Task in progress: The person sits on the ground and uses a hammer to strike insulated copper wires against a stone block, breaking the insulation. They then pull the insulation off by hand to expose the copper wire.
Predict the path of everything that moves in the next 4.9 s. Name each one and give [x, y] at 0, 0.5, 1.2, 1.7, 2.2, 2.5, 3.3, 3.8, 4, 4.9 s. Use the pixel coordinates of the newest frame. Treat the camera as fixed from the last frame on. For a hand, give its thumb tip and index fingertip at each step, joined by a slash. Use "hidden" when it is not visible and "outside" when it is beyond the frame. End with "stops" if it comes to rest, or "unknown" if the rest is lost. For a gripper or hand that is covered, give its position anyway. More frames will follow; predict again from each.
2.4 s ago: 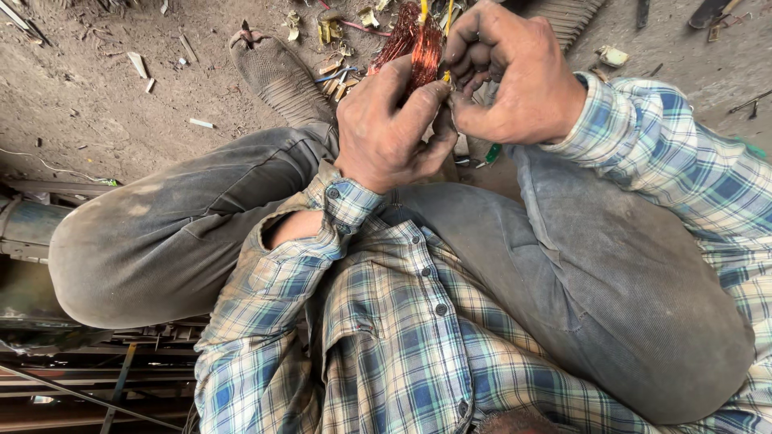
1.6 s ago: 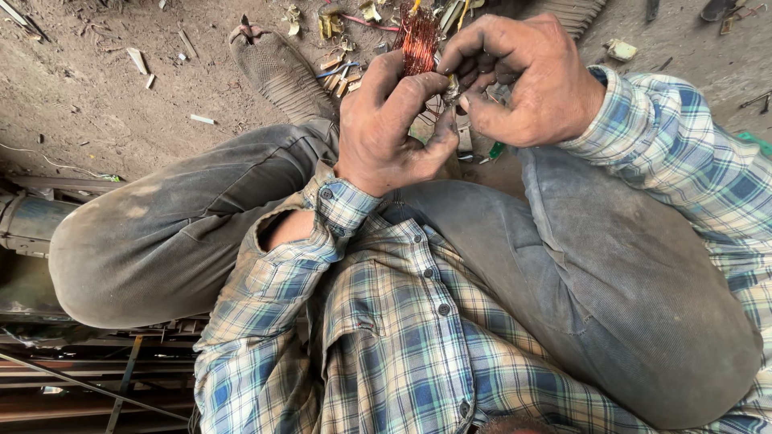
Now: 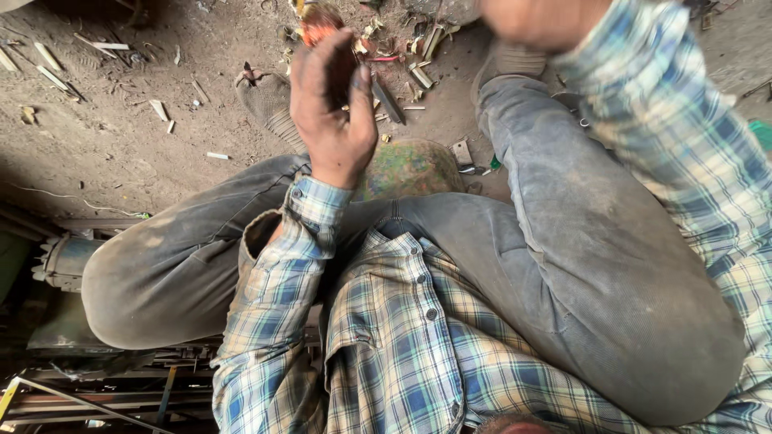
copper wire bundle with yellow sleeving: [323, 29] [297, 5] [289, 14] [303, 28] [317, 29] [351, 47] stops
flat metal bar: hidden hidden outside [489, 115] outside [389, 23] outside [427, 38] outside [468, 35]
left hand: [362, 65]/[344, 30] [329, 23]/outside [321, 26]/outside [322, 30]/outside [332, 27]/outside [364, 53]/[340, 15] stops

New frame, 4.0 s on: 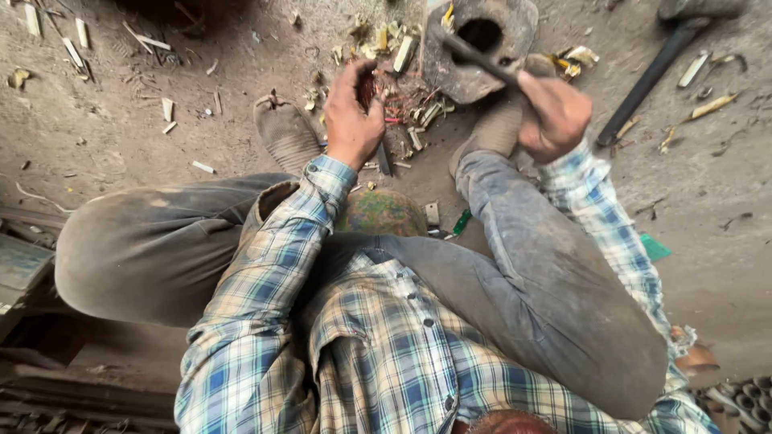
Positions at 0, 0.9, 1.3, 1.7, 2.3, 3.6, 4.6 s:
copper wire bundle with yellow sleeving: [369, 87] [373, 89] [372, 88] [372, 98] [369, 85] [414, 272] [451, 302]
flat metal bar: [485, 63] [511, 99] [488, 61] [507, 30] [658, 19] stops
left hand: [378, 97]/[369, 64] [379, 100]/[371, 68] [378, 101]/[373, 67] [377, 102]/[372, 69] [378, 108]/[385, 84] [415, 293]/[406, 283] [436, 316]/[426, 312]
right hand: [529, 102]/[523, 72] [534, 95]/[534, 84] [533, 80]/[536, 79] [549, 76]/[543, 69] [457, 54]/[447, 34] [570, 268]/[553, 230] [481, 280]/[497, 281]

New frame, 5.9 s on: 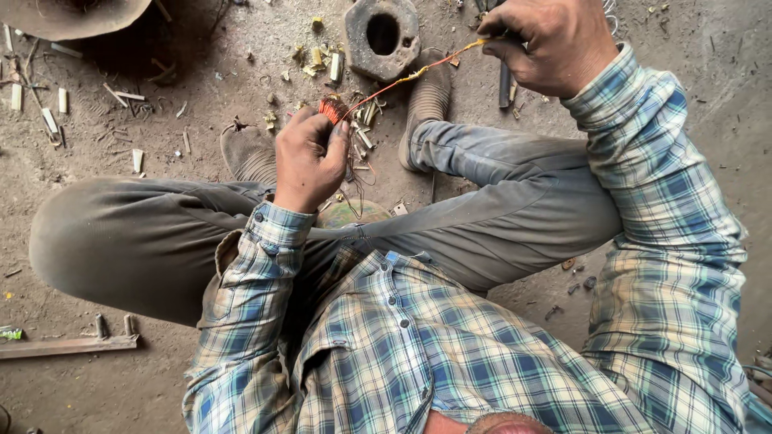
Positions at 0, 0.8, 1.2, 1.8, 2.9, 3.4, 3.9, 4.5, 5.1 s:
copper wire bundle with yellow sleeving: [332, 113] [327, 106] [335, 111] [342, 114] [360, 89] [365, 69] [362, 64] stops
hammer with black handle: [505, 82] [505, 82] [505, 82] [505, 82] [505, 82] [505, 82] [520, 21] outside outside
left hand: [343, 126]/[330, 140] [340, 117]/[329, 129] [350, 121]/[336, 131] [361, 132]/[349, 136] [380, 101]/[370, 102] [385, 83]/[374, 85] [381, 77]/[370, 79] stops
right hand: [486, 47]/[492, 34] [503, 42]/[504, 18] [502, 33]/[499, 24] [504, 36]/[506, 32] outside/[453, 0] unknown

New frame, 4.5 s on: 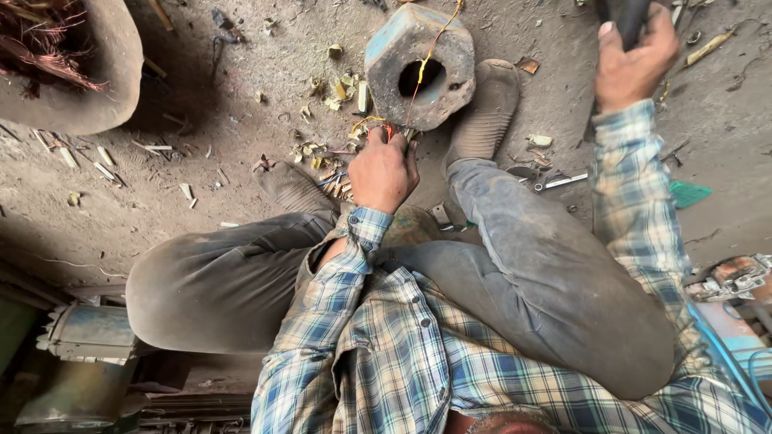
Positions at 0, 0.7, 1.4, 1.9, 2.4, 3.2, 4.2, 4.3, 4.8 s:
copper wire bundle with yellow sleeving: [388, 131] [387, 134] [385, 137] [386, 139] [396, 135] [381, 147] [393, 178] [389, 192] [408, 334]
hammer with black handle: [627, 18] [552, 10] [585, 0] [508, 3] [625, 0] outside stops
left hand: [413, 147]/[400, 152] [412, 149]/[401, 149] [412, 151]/[400, 152] [410, 153]/[399, 155] [415, 158]/[405, 157] [412, 172]/[400, 173] [431, 209]/[410, 186] [437, 233]/[413, 198] [415, 344]/[410, 334]
right hand: [610, 24]/outside [540, 24]/[554, 16] [583, 15]/outside [552, 51]/[534, 3] [586, 27]/outside [481, 113]/[475, 106] [495, 179]/[493, 165] [495, 203]/[492, 188] [439, 324]/[437, 320]

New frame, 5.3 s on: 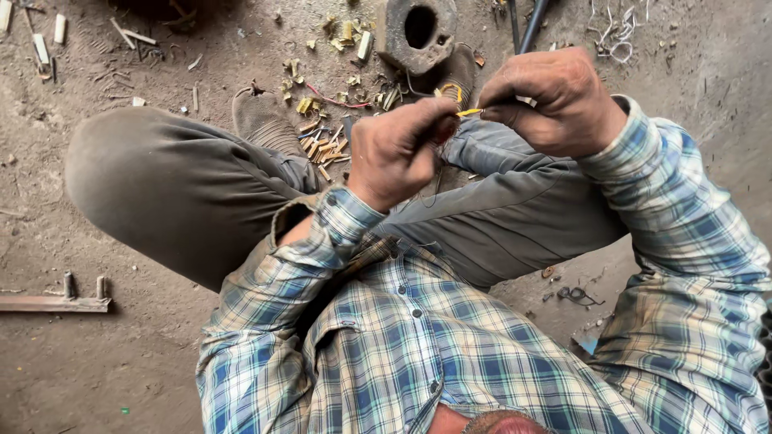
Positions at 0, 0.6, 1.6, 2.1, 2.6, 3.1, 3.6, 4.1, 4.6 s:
copper wire bundle with yellow sleeving: [444, 128] [459, 126] [451, 147] [454, 157] [442, 150] [442, 143] [444, 147] [443, 152] [438, 158]
left hand: [440, 125]/[455, 104] [456, 119]/[462, 98] [448, 125]/[449, 116] [448, 148]/[460, 124] [437, 132]/[443, 121] [437, 127]/[442, 95] [441, 140]/[449, 101] [432, 137]/[444, 120] [421, 123]/[434, 117]
right hand: [485, 115]/[486, 105] [477, 80]/[477, 79] [465, 106]/[463, 104] [468, 125]/[479, 117] [582, 24]/[562, 34] [455, 101]/[460, 94] [455, 100]/[473, 101] [572, 46]/[596, 28] [521, 55]/[507, 58]

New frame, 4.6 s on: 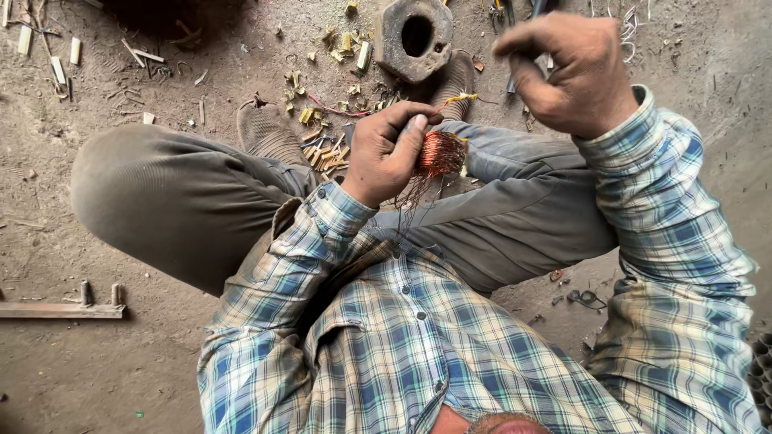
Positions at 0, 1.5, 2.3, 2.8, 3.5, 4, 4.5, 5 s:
copper wire bundle with yellow sleeving: [439, 153] [389, 121] [399, 119] [397, 115] [397, 115] [391, 110] [394, 107] [398, 111]
hammer with black handle: [538, 10] [538, 10] outside outside outside outside outside outside
left hand: [422, 119]/[435, 112] [387, 101]/[388, 108] [387, 99]/[388, 108] [384, 91]/[383, 100] stops
right hand: [521, 48]/[507, 51] [574, 83]/[579, 88] [534, 76]/[549, 59] [460, 75]/[443, 49] [450, 76]/[436, 50] [461, 67]/[455, 33] [470, 65]/[468, 27] [460, 75]/[446, 45]

